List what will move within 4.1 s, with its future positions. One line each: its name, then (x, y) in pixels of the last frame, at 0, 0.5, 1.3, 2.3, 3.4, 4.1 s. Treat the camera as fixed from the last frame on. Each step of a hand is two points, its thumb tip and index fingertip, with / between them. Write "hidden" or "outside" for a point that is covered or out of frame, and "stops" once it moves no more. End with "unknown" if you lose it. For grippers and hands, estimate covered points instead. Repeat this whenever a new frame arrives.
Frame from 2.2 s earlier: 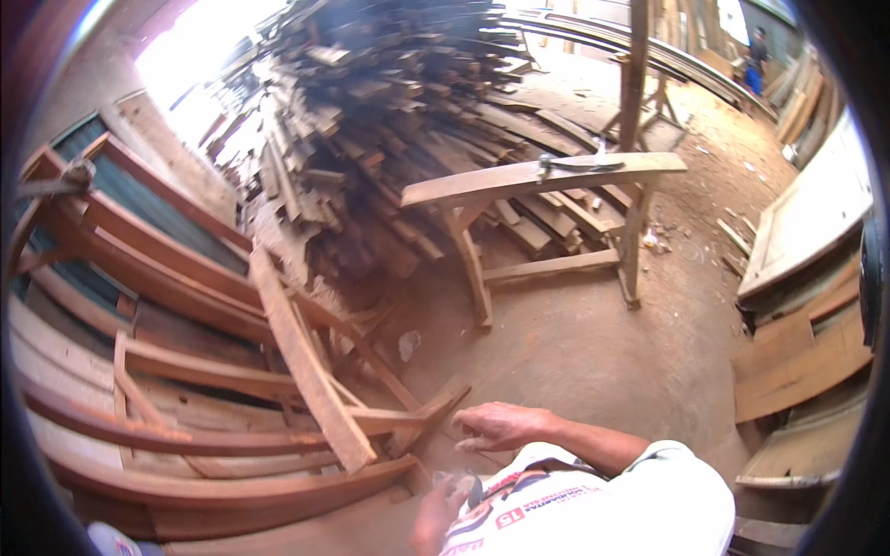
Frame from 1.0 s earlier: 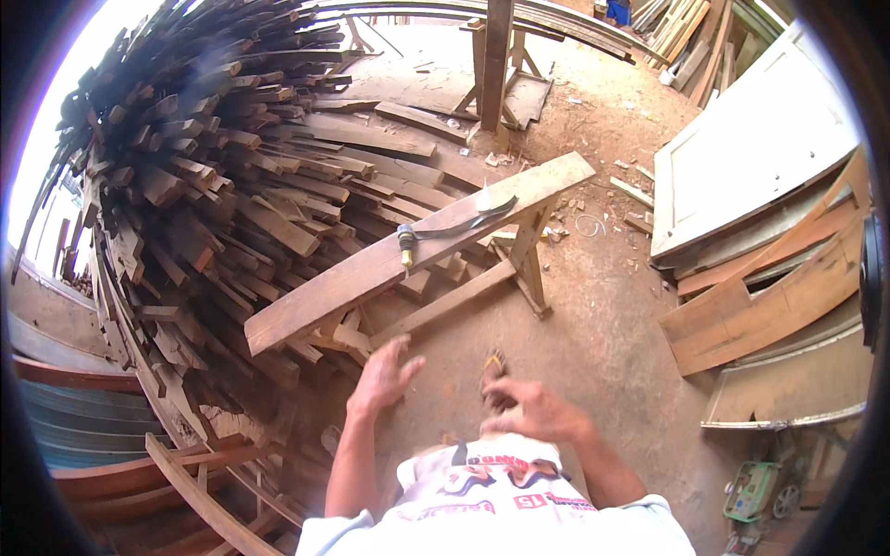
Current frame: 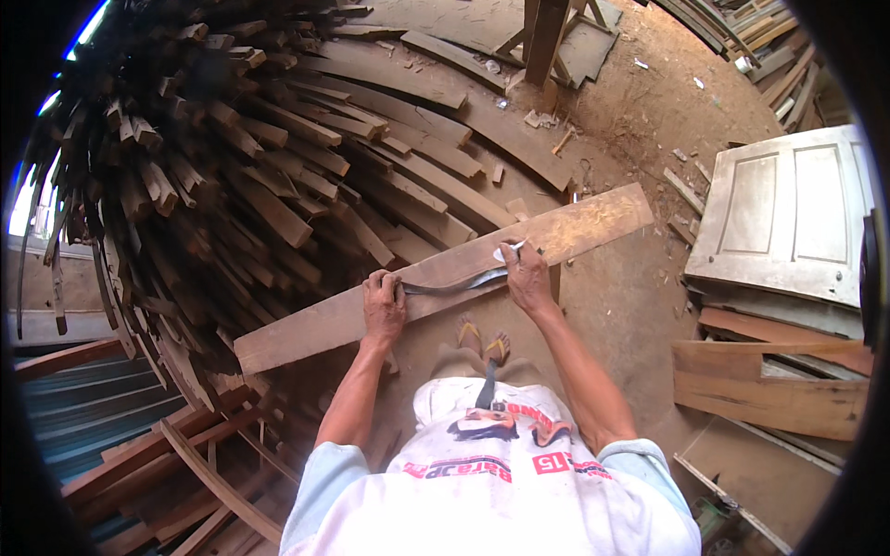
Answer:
yellow plastic tool handle: (440, 307) (469, 315) (708, 287) (763, 159) (774, 91) (768, 61)
long black rubber strip: (448, 289) (542, 276) (728, 311) (775, 201) (779, 97) (772, 67)
small white glue bottle: (506, 252) (518, 308) (736, 324) (782, 214) (785, 103) (777, 74)
left hand: (400, 286)/(398, 277) (484, 300)/(489, 292) (725, 255)/(708, 256) (770, 160)/(761, 163) (774, 84)/(771, 91) (767, 53)/(765, 60)
right hand: (504, 248)/(506, 250) (493, 314)/(496, 298) (725, 315)/(717, 312) (775, 206)/(770, 211) (778, 101)/(774, 100) (770, 70)/(766, 70)

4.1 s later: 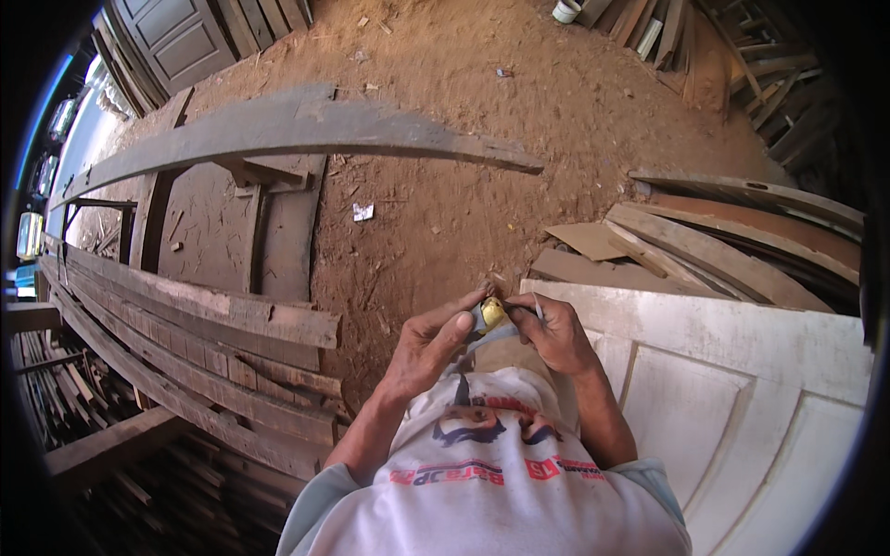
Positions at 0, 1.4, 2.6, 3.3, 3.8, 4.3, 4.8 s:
yellow plastic tool handle: (489, 314) (598, 108) (547, 21) (504, 31) (474, 39) outside outside
long black rubber strip: (515, 314) (569, 89) (585, 26) (528, 21) (454, 35) (437, 1) outside
small white glue bottle: (540, 311) (572, 77) (623, 29) outside (463, 11) outside hidden
left hand: (469, 318)/(483, 297) (599, 110)/(582, 113) (557, 29)/(543, 25) (519, 31)/(511, 22) (468, 35)/(475, 48) outside/(465, 1) outside
right hand: (512, 312)/(502, 306) (560, 69)/(556, 78) (615, 31)/(611, 32) outside/(520, 9) (459, 20)/(445, 20) (462, 8)/(443, 7) outside

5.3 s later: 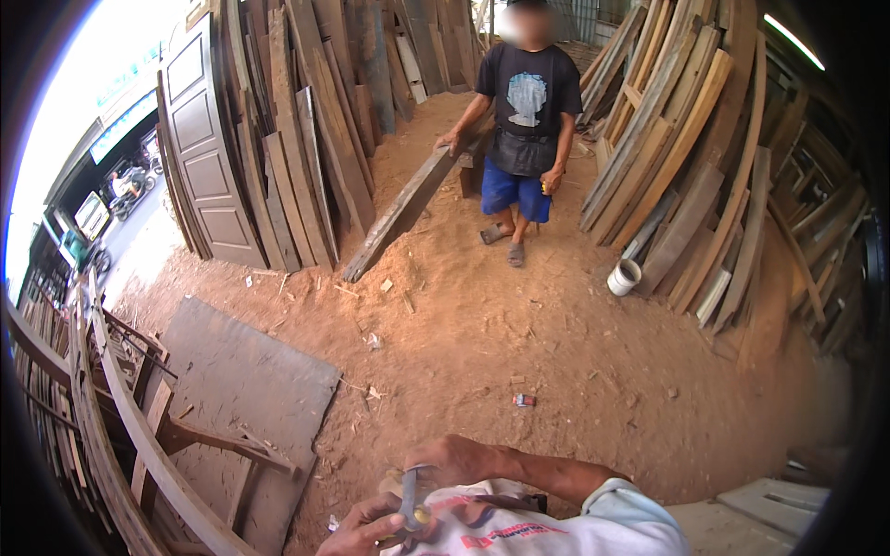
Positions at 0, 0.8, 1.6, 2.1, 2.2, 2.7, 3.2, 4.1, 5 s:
yellow plastic tool handle: (413, 521) (314, 417) (302, 398) (278, 307) (273, 302) (256, 294) (211, 289) (180, 305) (167, 301)
long black rubber strip: (409, 491) (344, 406) (303, 333) (287, 298) (281, 292) (266, 288) (225, 293) (179, 302) (168, 300)
small white glue bottle: hidden (384, 402) (324, 382) (306, 296) (299, 291) (280, 290) (244, 293) (182, 289) (166, 291)
left hand: (398, 521)/(411, 509) (304, 422)/(316, 421) (290, 401)/(300, 397) (265, 306)/(275, 316) (261, 299)/(269, 309) (248, 295)/(253, 299) (206, 291)/(212, 293) (181, 307)/(179, 307) (170, 304)/(166, 302)
right hand: (418, 482)/(411, 475) (373, 410)/(363, 398) (310, 390)/(297, 373) (293, 308)/(288, 292) (287, 302)/(280, 286) (272, 295)/(269, 292) (233, 298)/(239, 303) (175, 296)/(179, 302) (160, 296)/(165, 301)

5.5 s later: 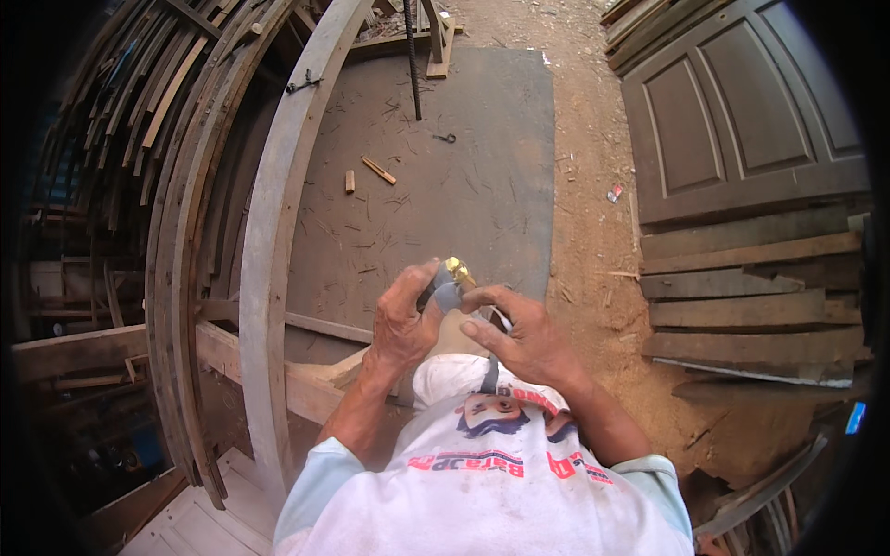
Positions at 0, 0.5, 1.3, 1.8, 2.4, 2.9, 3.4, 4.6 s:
yellow plastic tool handle: (448, 279) (424, 164) (320, 98) (316, 98) (290, 128) (292, 145) (292, 137) (299, 94)
long black rubber strip: (449, 297) (428, 180) (332, 102) (353, 93) (297, 134) (305, 152) (305, 147) (315, 94)
small white glue bottle: (501, 321) (457, 148) (365, 74) (415, 58) (304, 108) (297, 130) (307, 126) (338, 84)
left hand: (450, 295)/(440, 269) (421, 185)/(416, 157) (321, 112)/(312, 94) (318, 112)/(305, 98) (294, 141)/(278, 129) (300, 161)/(283, 148) (296, 146)/(284, 143) (296, 101)/(289, 102)
right hand: (467, 325)/(472, 299) (424, 158)/(437, 164) (344, 88)/(356, 103) (395, 76)/(399, 89) (290, 125)/(310, 132) (289, 142)/(311, 149) (297, 138)/(315, 143) (335, 94)/(336, 90)

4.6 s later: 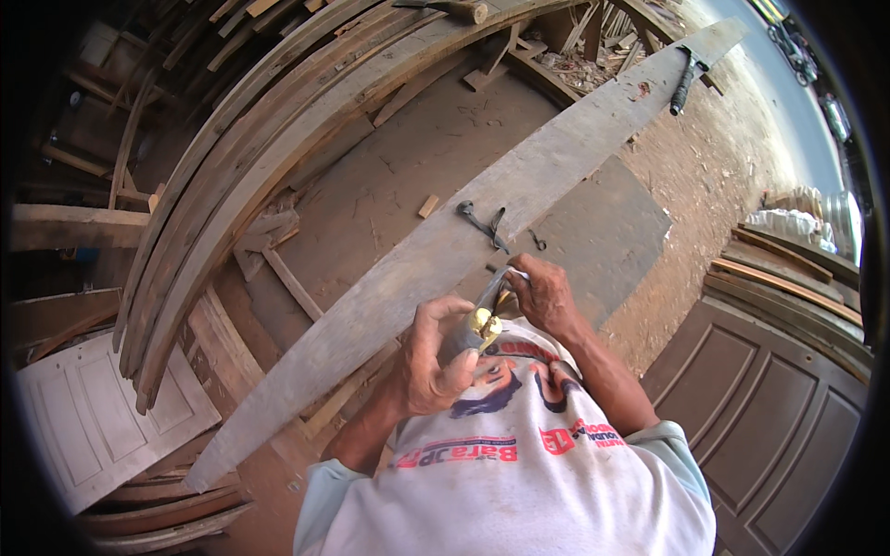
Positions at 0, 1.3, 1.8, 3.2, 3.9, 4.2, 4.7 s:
yellow plastic tool handle: (481, 328) (416, 290) (361, 301) (408, 271) (414, 275) (430, 281) hidden
long black rubber strip: (491, 293) (447, 277) (411, 288) (441, 311) (467, 299) (472, 317) (465, 304)
small white glue bottle: (519, 274) (480, 290) (525, 199) stops
left hand: (473, 355)/(460, 305) (403, 275)/(428, 274) (354, 304)/(366, 283) (399, 287)/(410, 259) (418, 292)/(397, 256) (438, 297)/(412, 269) (460, 312)/(442, 284)
right hand: (507, 276)/(511, 270) (472, 298)/(477, 292) (517, 209)/(522, 188) (431, 281)/(427, 262) (505, 327)/(508, 323) (502, 366)/(502, 360) (438, 279)/(448, 292)

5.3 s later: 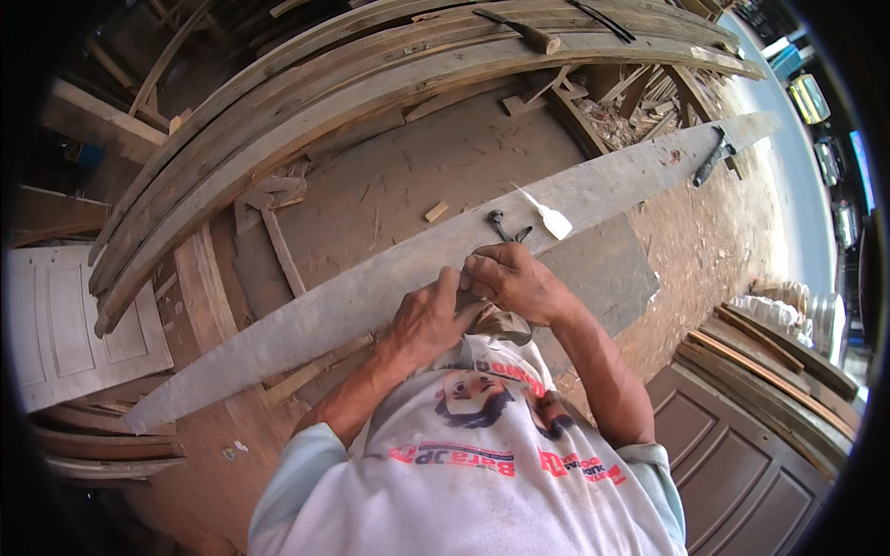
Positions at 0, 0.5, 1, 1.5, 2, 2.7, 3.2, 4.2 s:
yellow plastic tool handle: hidden hidden (467, 335) (466, 334) (492, 339) (503, 337) (473, 316) (426, 276)
long black rubber strip: (473, 289) (518, 339) (460, 310) (457, 322) (484, 317) (499, 302) (495, 296) (467, 281)
left hand: (479, 303)/(458, 283) (477, 310)/(464, 294) (456, 323)/(467, 329) (460, 309)/(465, 326) (487, 351)/(469, 313) (504, 366)/(505, 315) (481, 338)/(465, 289) (419, 277)/(434, 270)
right hand: (470, 263)/(471, 284) (468, 289)/(472, 303) (484, 331)/(469, 282) (464, 330)/(458, 297) (493, 313)/(497, 298) (496, 297)/(506, 288) (494, 303)/(502, 291) (490, 300)/(513, 305)

